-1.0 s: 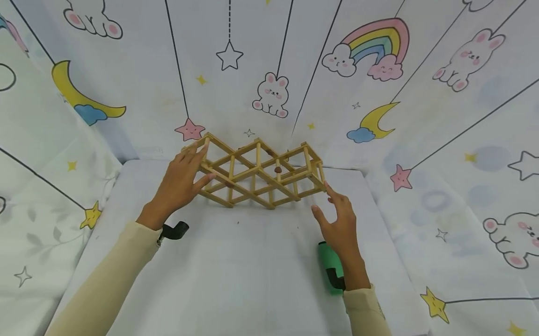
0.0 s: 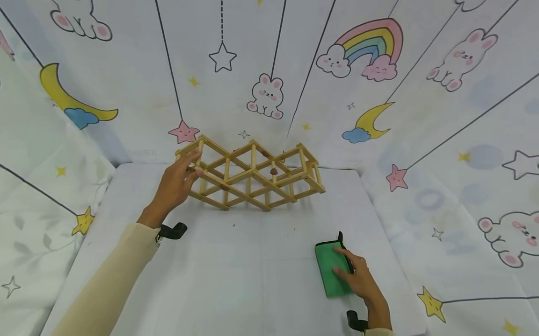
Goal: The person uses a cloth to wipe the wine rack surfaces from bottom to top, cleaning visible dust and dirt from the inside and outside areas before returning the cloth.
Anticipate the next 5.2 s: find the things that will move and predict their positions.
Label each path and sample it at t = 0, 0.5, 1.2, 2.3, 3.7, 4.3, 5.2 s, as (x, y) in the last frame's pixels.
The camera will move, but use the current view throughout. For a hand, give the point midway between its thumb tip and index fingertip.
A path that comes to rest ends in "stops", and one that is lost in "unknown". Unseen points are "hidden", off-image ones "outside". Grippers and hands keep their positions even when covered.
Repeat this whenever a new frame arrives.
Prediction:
green cloth with black trim: (334, 268) (330, 271) (325, 211) (311, 187) (305, 204) (291, 202) (277, 206)
right hand: (336, 260) (329, 266) (323, 203) (311, 182) (310, 198) (291, 193) (279, 195)

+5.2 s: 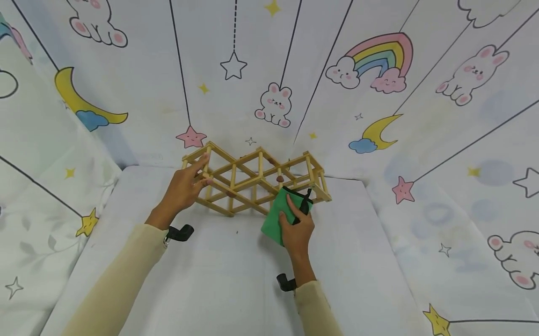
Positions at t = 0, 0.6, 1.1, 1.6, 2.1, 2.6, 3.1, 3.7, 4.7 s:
green cloth with black trim: (285, 216) (279, 208) (267, 199) (274, 206) (284, 216) (279, 217) (252, 207) (240, 219) (244, 222)
right hand: (284, 203) (276, 198) (264, 193) (270, 198) (278, 205) (274, 205) (248, 199) (240, 203) (242, 208)

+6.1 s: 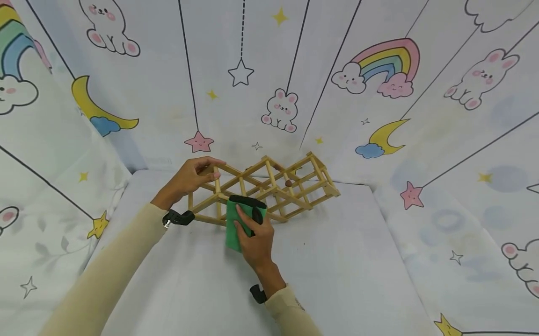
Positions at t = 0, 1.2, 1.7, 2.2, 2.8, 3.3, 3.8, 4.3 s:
green cloth with black trim: (244, 224) (256, 230) (251, 228) (220, 225) (211, 231) (209, 234) (205, 234) (208, 240)
right hand: (235, 214) (245, 218) (243, 217) (211, 217) (202, 219) (201, 221) (198, 222) (203, 224)

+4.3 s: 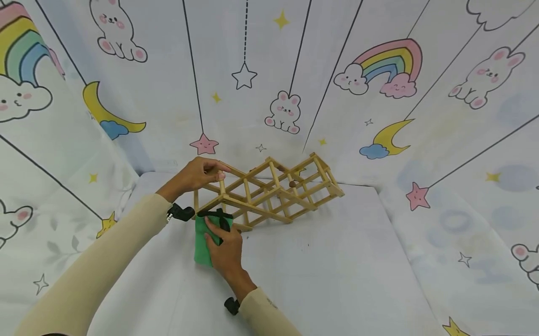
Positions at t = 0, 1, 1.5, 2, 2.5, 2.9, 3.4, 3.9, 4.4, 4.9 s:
green cloth with black trim: (212, 240) (209, 236) (212, 238) (224, 245) (232, 242) (219, 240) (248, 235) (243, 238) (240, 245) (262, 231)
right hand: (208, 224) (203, 230) (207, 233) (216, 234) (222, 230) (213, 231) (240, 225) (237, 226) (236, 230) (259, 220)

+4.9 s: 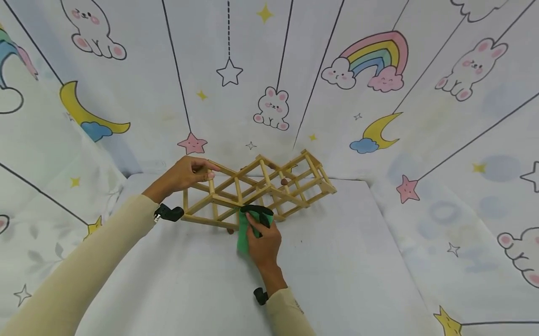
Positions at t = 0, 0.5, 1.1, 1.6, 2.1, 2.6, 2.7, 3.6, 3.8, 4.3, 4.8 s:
green cloth with black trim: (253, 231) (245, 226) (252, 226) (284, 225) (284, 223) (281, 223) (271, 230) (277, 230) (282, 229) (288, 224) (288, 223)
left hand: (218, 173) (217, 173) (217, 173) (218, 173) (218, 174) (218, 174) (218, 174) (219, 187) (217, 185) (210, 178) (210, 176)
right hand: (250, 219) (242, 217) (249, 218) (283, 213) (282, 210) (280, 210) (273, 215) (277, 216) (282, 216) (286, 214) (286, 213)

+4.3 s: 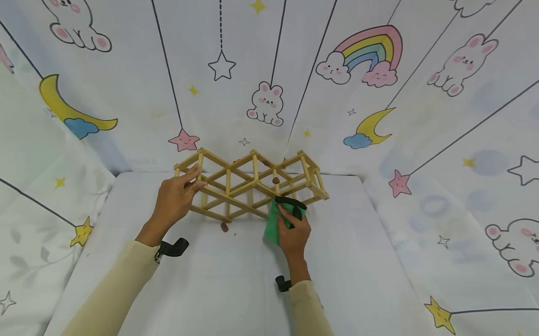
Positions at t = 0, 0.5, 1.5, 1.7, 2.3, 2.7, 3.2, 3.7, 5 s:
green cloth with black trim: (283, 221) (284, 220) (308, 234) (318, 227) (306, 225) (305, 225) (307, 206) (319, 214) (306, 215)
right hand: (282, 211) (281, 210) (309, 221) (319, 214) (309, 211) (308, 212) (310, 197) (321, 201) (308, 204)

